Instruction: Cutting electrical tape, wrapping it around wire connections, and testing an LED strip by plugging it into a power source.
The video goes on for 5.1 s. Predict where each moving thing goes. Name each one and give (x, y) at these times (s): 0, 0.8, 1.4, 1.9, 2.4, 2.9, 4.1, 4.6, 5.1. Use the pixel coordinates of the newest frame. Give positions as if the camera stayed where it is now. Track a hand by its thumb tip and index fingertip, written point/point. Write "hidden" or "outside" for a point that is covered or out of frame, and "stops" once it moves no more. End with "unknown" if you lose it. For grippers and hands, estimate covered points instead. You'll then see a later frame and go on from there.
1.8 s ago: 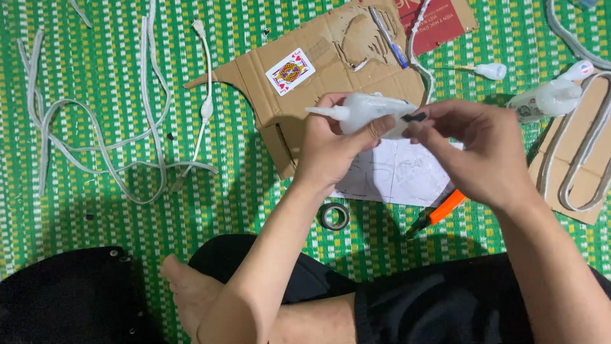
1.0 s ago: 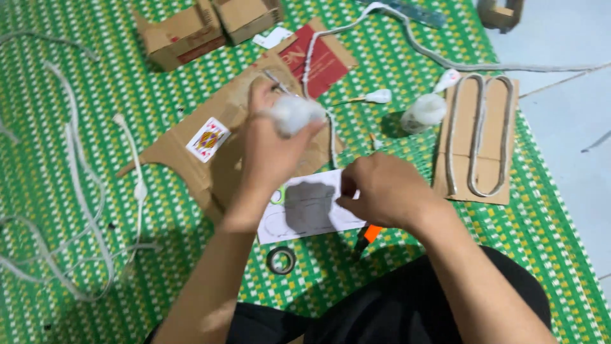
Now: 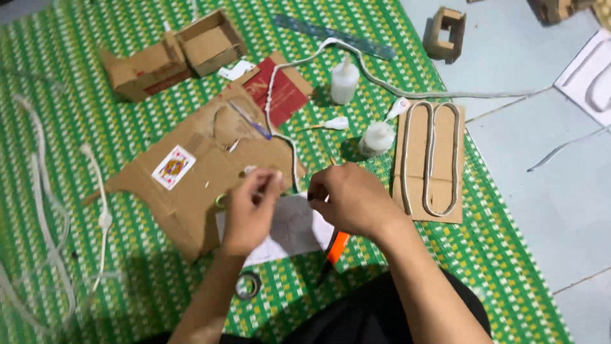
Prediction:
small black tape piece: (311, 196) hidden hidden hidden (289, 207) (281, 220) (281, 230) (296, 222) (289, 255)
small black tape piece: hidden hidden hidden hidden (260, 221) (256, 230) (246, 237) (239, 237) hidden
left hand: (280, 179)/(283, 179) (241, 273)/(236, 270) (283, 266)/(288, 258) (298, 258)/(288, 258) (291, 262)/(261, 219) (277, 252)/(262, 227) (235, 249)/(254, 229) (252, 245)/(243, 233) (258, 249)/(268, 236)
right hand: (315, 203)/(318, 203) (346, 271)/(346, 251) (325, 231)/(329, 232) (320, 204)/(324, 219) (288, 230)/(288, 211) (277, 240)/(275, 226) (280, 246)/(281, 242) (289, 212)/(293, 229) (281, 237)/(285, 246)

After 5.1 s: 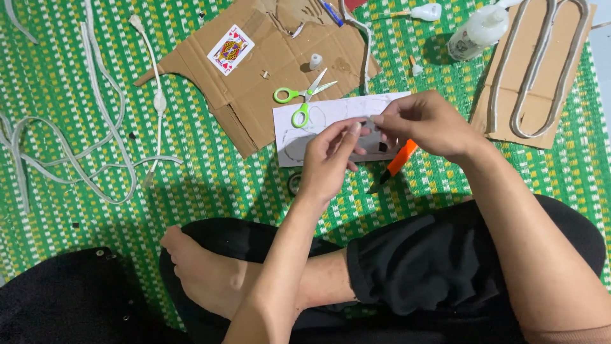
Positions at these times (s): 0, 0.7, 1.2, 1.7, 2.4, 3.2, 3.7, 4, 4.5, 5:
black electrical tape roll: (296, 183) (302, 177) (320, 106) (339, 69) (337, 71) (350, 89) (358, 96) (359, 97) (364, 95) (360, 92)
left hand: (357, 127)/(361, 122) (315, 180)/(290, 158) (333, 111)/(321, 85) (350, 92)/(341, 67) (350, 86)/(342, 53) (342, 86)/(346, 77) (353, 89)/(352, 80) (348, 92)/(350, 88) (349, 89)/(352, 87) (347, 87)/(345, 86)
right hand: (378, 122)/(379, 134) (382, 121)/(384, 125) (346, 96)/(345, 108) (364, 75)/(355, 79) (360, 81)/(354, 80) (365, 95)/(360, 100) (368, 101)/(360, 104) (366, 102)/(359, 106) (368, 104)/(362, 106) (366, 99)/(362, 98)

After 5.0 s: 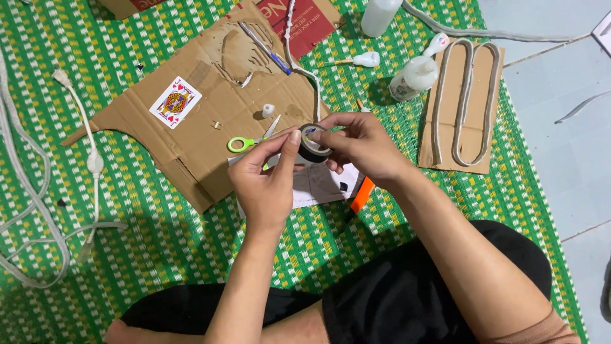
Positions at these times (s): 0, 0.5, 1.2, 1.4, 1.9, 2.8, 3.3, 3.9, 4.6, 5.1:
black electrical tape roll: (314, 143) (309, 144) (316, 139) (315, 138) (316, 143) (317, 131) (325, 143) (340, 145) (287, 127) (246, 140)
green-handled scissors: (262, 141) (262, 141) (262, 141) (262, 141) (262, 141) (262, 141) (262, 141) (262, 141) (262, 141) (276, 109)
small black tape piece: hidden hidden (277, 124) hidden hidden hidden hidden (291, 124) hidden hidden
left hand: (298, 134)/(295, 132) (287, 132)/(290, 134) (268, 124)/(282, 123) (296, 133)/(293, 130) (287, 133)/(292, 138) (290, 125)/(289, 122) (293, 133)/(298, 137) (281, 134)/(292, 120) (263, 125)/(263, 117) (233, 127)/(232, 126)
right hand: (318, 138)/(314, 136) (317, 139)/(313, 136) (321, 131)/(314, 131) (320, 131)/(314, 131) (321, 135)/(316, 137) (320, 122)/(317, 124) (327, 131)/(319, 138) (342, 138)/(329, 135) (350, 88)/(312, 120) (272, 126)/(282, 84)

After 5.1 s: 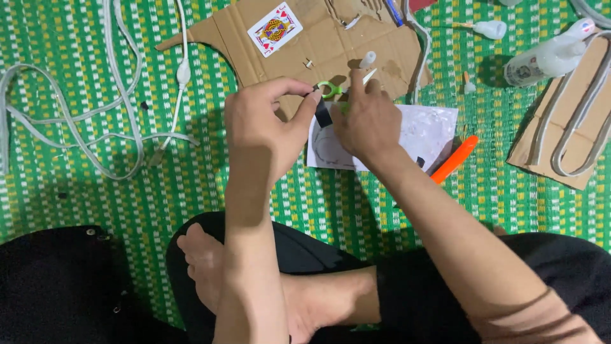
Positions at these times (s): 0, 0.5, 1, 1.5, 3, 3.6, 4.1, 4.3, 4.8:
black electrical tape roll: (323, 113) (313, 106) (303, 110) (305, 109) (326, 144) (339, 161) (333, 169) stops
green-handled scissors: (351, 89) (351, 104) (345, 115) (345, 115) (405, 140) (383, 146) (381, 153) (374, 156) (366, 159)
small white nozzle cap: (368, 60) (368, 60) (359, 55) (371, 66) (338, 67) stops
left hand: (314, 98)/(311, 97) (303, 94)/(299, 88) (295, 101)/(291, 93) (300, 99)/(297, 94) (320, 126)/(321, 119) (343, 142)/(345, 134) (339, 150)/(347, 140) stops
right hand: (336, 107)/(356, 65) (353, 131)/(344, 105) (354, 68)/(365, 54) (360, 75)/(375, 50) (452, 184)/(430, 148) (441, 165)/(422, 180) (438, 173)/(415, 177) (426, 178)/(429, 196) (402, 193)/(418, 200)

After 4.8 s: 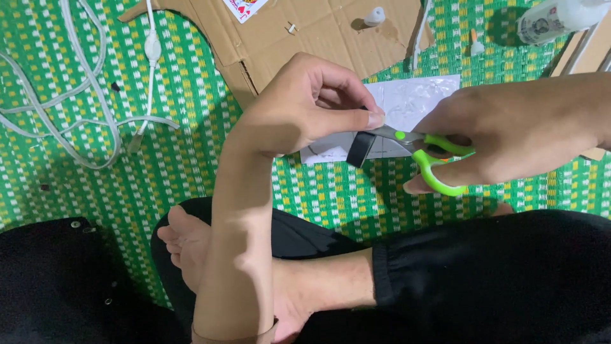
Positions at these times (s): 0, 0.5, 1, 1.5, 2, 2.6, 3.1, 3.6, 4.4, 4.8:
black electrical tape roll: (361, 149) (363, 148) (383, 222) stops
green-handled scissors: (400, 136) (397, 131) (397, 122) (387, 120) (379, 139) stops
small black tape piece: hidden hidden hidden (375, 55) (385, 29) (403, 40) (399, 35) (388, 34) (345, 44) (347, 35)
small black tape piece: hidden hidden (369, 65) (344, 113) (399, 79) (416, 81) (416, 73) (417, 81) (400, 99) (402, 100)
left hand: (370, 126)/(375, 117) (371, 124)/(375, 116) (368, 69)/(366, 66) (348, 131)/(381, 45) (391, 91)/(392, 26) (402, 90)/(412, 37) (402, 88)/(406, 31) (400, 82)/(395, 30) (368, 65)/(352, 41) (367, 62)/(355, 32)
right hand: (435, 178)/(452, 186) (441, 165)/(430, 178) (431, 154)/(435, 140) (410, 142)/(415, 140) (460, 76)/(435, 79) (423, 92)/(422, 79) (418, 88)/(423, 71) (411, 88)/(416, 72) (405, 111)/(401, 91) (412, 102)/(403, 100)

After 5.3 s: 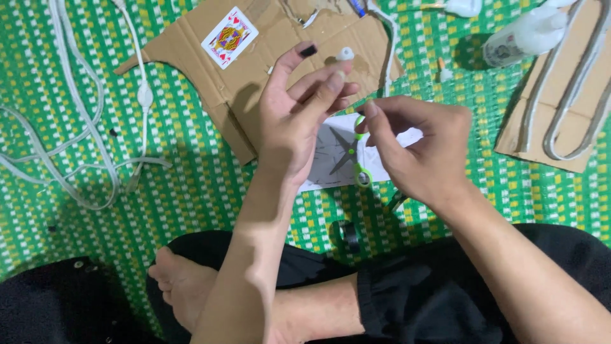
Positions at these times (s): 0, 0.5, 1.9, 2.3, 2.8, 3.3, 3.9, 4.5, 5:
small black tape piece: (308, 51) (298, 82) (288, 87) hidden hidden hidden hidden hidden hidden
small black tape piece: (364, 108) (423, 85) hidden hidden hidden hidden hidden hidden hidden
left hand: (334, 84)/(316, 47) (331, 107)/(305, 82) (292, 95)/(297, 86) (293, 75)/(299, 71) (291, 67)/(298, 63) (292, 56)/(299, 55) (294, 53)/(301, 54) (291, 56)/(300, 55) (264, 73)/(272, 75)
right hand: (368, 110)/(363, 114) (433, 91)/(421, 92) (418, 2)/(412, 46) outside/(406, 14) outside/(407, 14) outside/(414, 16) outside/(418, 14) outside/(418, 15) (397, 12)/(395, 21)

